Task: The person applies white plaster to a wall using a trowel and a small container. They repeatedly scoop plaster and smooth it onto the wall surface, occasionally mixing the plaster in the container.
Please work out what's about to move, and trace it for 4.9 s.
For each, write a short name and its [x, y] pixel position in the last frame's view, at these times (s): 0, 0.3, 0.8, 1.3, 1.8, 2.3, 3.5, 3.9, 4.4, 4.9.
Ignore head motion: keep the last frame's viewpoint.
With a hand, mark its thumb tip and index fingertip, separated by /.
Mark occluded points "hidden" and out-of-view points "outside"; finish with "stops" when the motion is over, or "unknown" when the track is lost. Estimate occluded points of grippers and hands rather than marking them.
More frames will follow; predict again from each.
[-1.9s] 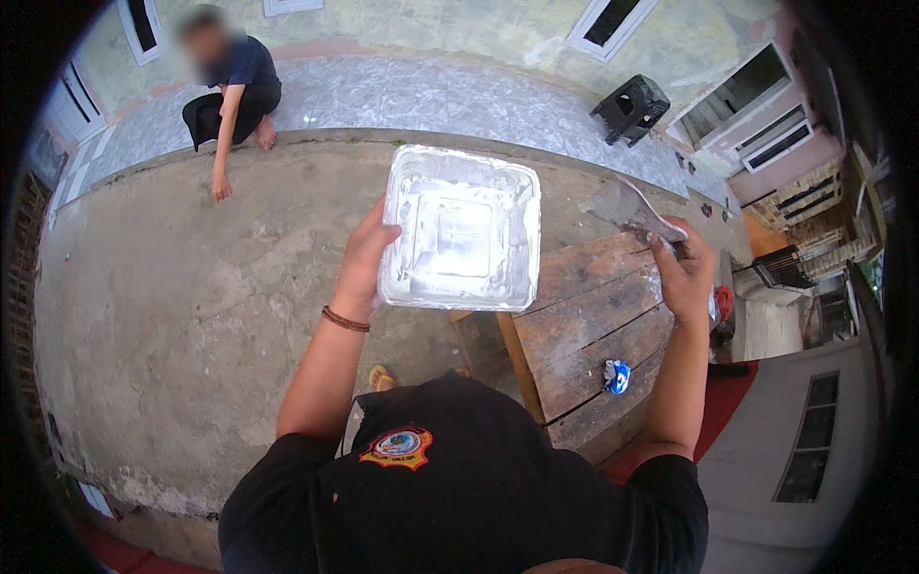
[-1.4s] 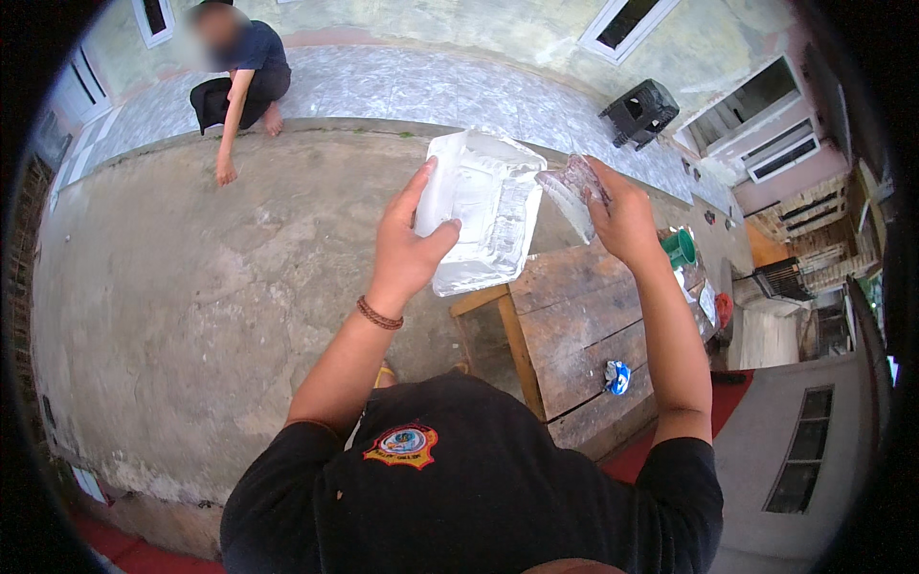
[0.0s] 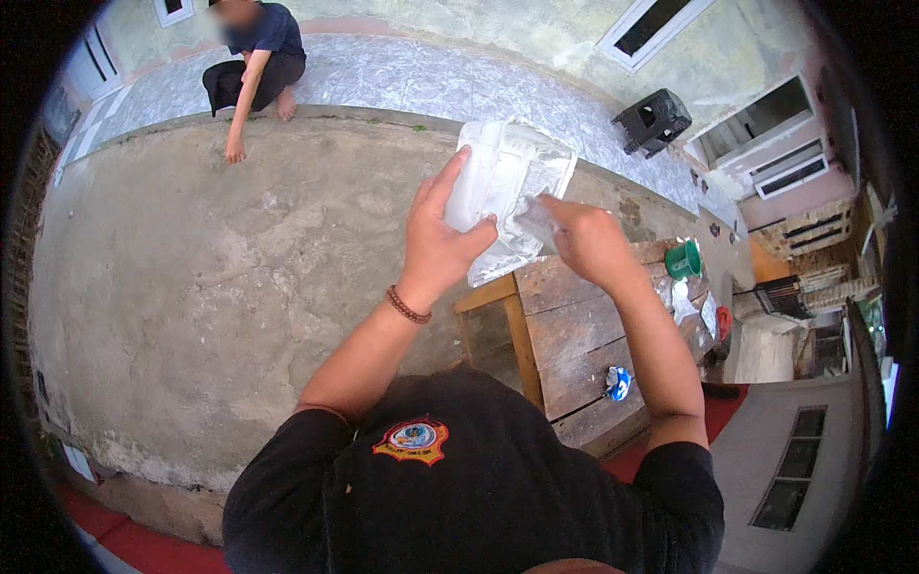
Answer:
clear square plastic plaster container: [510, 198] [517, 199] [516, 200] [503, 192] [511, 196] [519, 197] [526, 220] [530, 224] [531, 215] [533, 207]
plaster-covered red scraper trowel: [538, 221] [528, 238] [532, 224] [513, 250] [512, 257] [487, 258] [543, 169] [531, 181] [551, 184] [525, 216]
left hand: [489, 220]/[466, 153] [489, 222]/[466, 154] [480, 224]/[456, 158] [461, 211]/[436, 153] [467, 213]/[438, 151] [469, 212]/[447, 150] [480, 236]/[468, 173] [487, 236]/[473, 174] [494, 242]/[471, 169] [486, 238]/[469, 166]
right hand: [563, 224]/[545, 190] [546, 242]/[527, 211] [544, 234]/[523, 208] [548, 257]/[527, 241] [534, 268]/[512, 253] [526, 275]/[501, 258] [577, 192]/[560, 173] [563, 210]/[545, 190] [538, 235]/[537, 211] [525, 253]/[518, 229]

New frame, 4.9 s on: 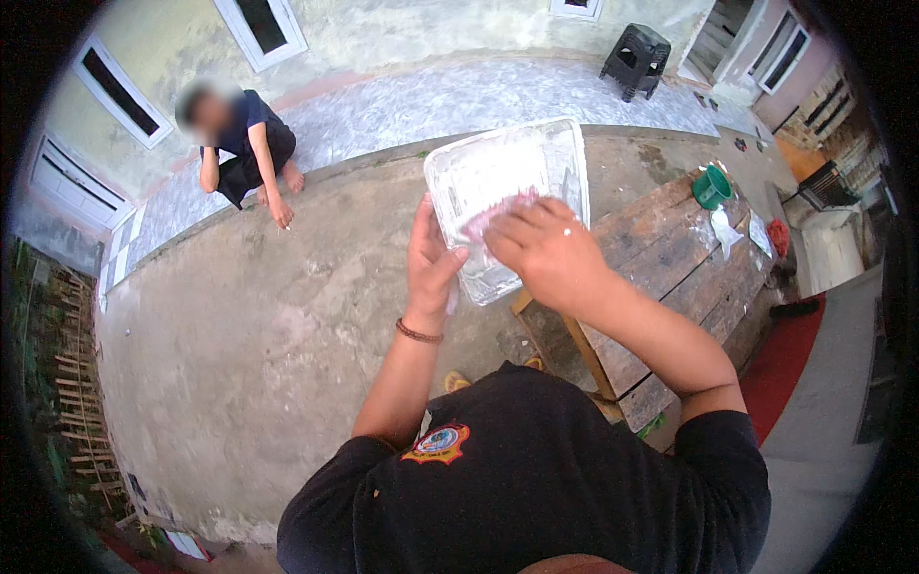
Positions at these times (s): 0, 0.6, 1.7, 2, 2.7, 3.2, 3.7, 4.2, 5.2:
clear square plastic plaster container: [507, 204] [498, 194] [500, 186] [506, 188] [510, 211] [506, 204] [499, 195] [508, 202] [480, 244]
plaster-covered red scraper trowel: [497, 217] [511, 218] [541, 164] [519, 160] [506, 165] [504, 217] [510, 238] [513, 242] [538, 228]
left hand: [469, 250]/[440, 189] [459, 240]/[431, 186] [485, 244]/[437, 183] [483, 243]/[440, 180] [471, 247]/[445, 185] [464, 237]/[441, 186] [459, 227]/[434, 183] [464, 222]/[444, 181] [428, 254]/[435, 240]
right hand: [510, 251]/[495, 231] [543, 244]/[518, 231] [558, 183]/[551, 156] [555, 177]/[539, 155] [548, 175]/[519, 163] [546, 226]/[517, 219] [553, 251]/[525, 244] [542, 246]/[520, 238] [548, 227]/[529, 208]

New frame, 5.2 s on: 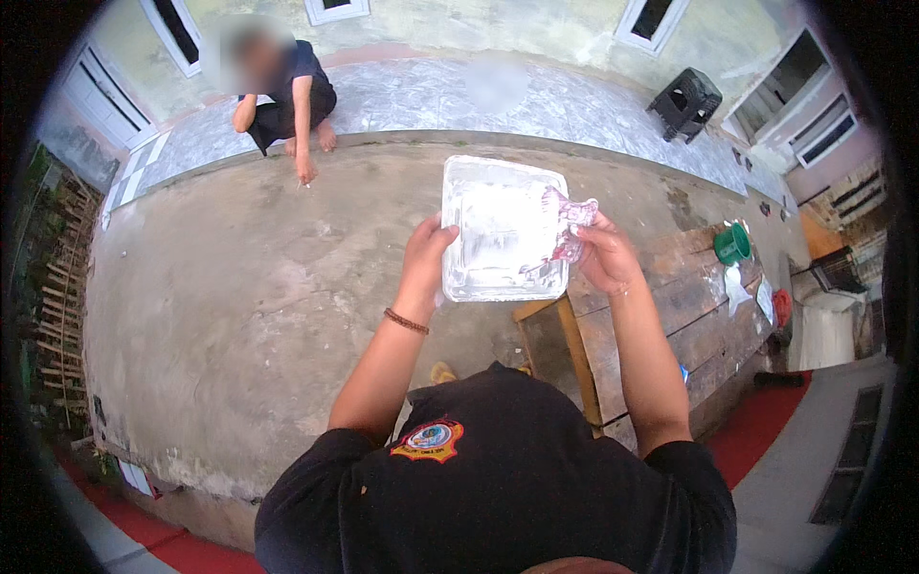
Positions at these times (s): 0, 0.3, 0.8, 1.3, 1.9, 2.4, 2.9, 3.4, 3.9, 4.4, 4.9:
clear square plastic plaster container: [504, 231] [457, 247] [370, 282] [224, 310] [163, 253] [142, 214] [162, 135] [178, 93] [196, 54] [210, 32] [211, 28]
plaster-covered red scraper trowel: [564, 228] [542, 222] [405, 217] [213, 262] [160, 209] [153, 167] [172, 110] [183, 67] [202, 31] [223, 1] outside
left hand: [451, 228]/[460, 217] [417, 257]/[427, 251] [330, 302]/[348, 292] [207, 337]/[218, 324] [150, 272]/[159, 267] [130, 231]/[139, 226] [148, 146]/[156, 144] [164, 101]/[173, 98] [183, 60]/[191, 58] [196, 36]/[203, 36] [199, 32]/[205, 30]
right hand: [574, 230]/[560, 207] [563, 238]/[555, 211] [424, 213]/[408, 201] [224, 249]/[215, 248] [165, 198]/[161, 199] [156, 160]/[155, 160] [176, 105]/[178, 103] [187, 63]/[187, 62] [204, 29]/[206, 28] outside outside

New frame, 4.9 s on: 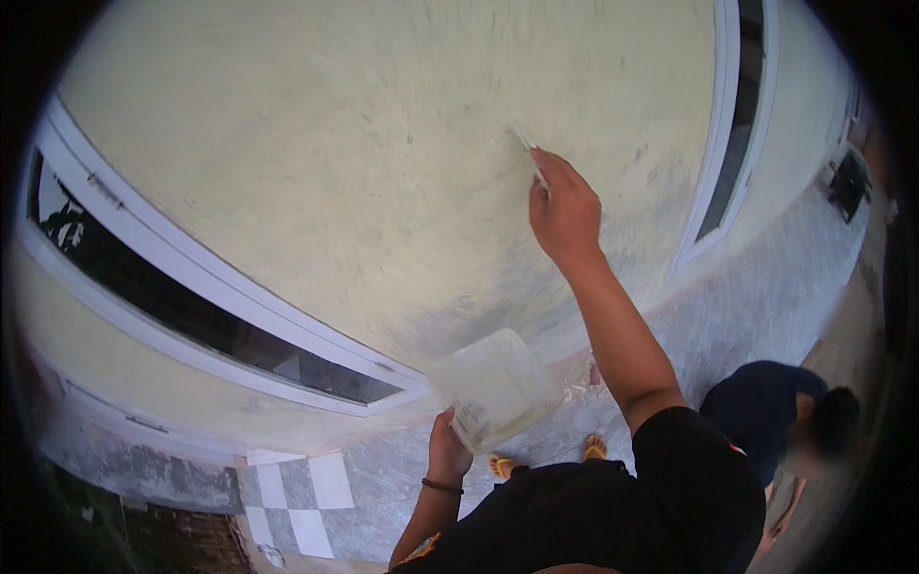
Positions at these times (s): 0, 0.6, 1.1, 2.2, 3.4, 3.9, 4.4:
clear square plastic plaster container: [494, 390] [462, 368] [469, 352] [486, 341] [479, 356] stops
plaster-covered red scraper trowel: [531, 158] [550, 177] [514, 151] [554, 244] [635, 287] [643, 280] [673, 190]
left hand: [451, 410]/[471, 397] [417, 376]/[439, 371] [418, 361]/[441, 355] [448, 361]/[458, 352] [424, 364]/[452, 362] stops
right hand: [537, 187]/[534, 153] [542, 180]/[551, 157] [503, 185]/[506, 147] [570, 242]/[564, 223] [648, 294]/[645, 283] [651, 284]/[648, 275] [675, 198]/[674, 195]

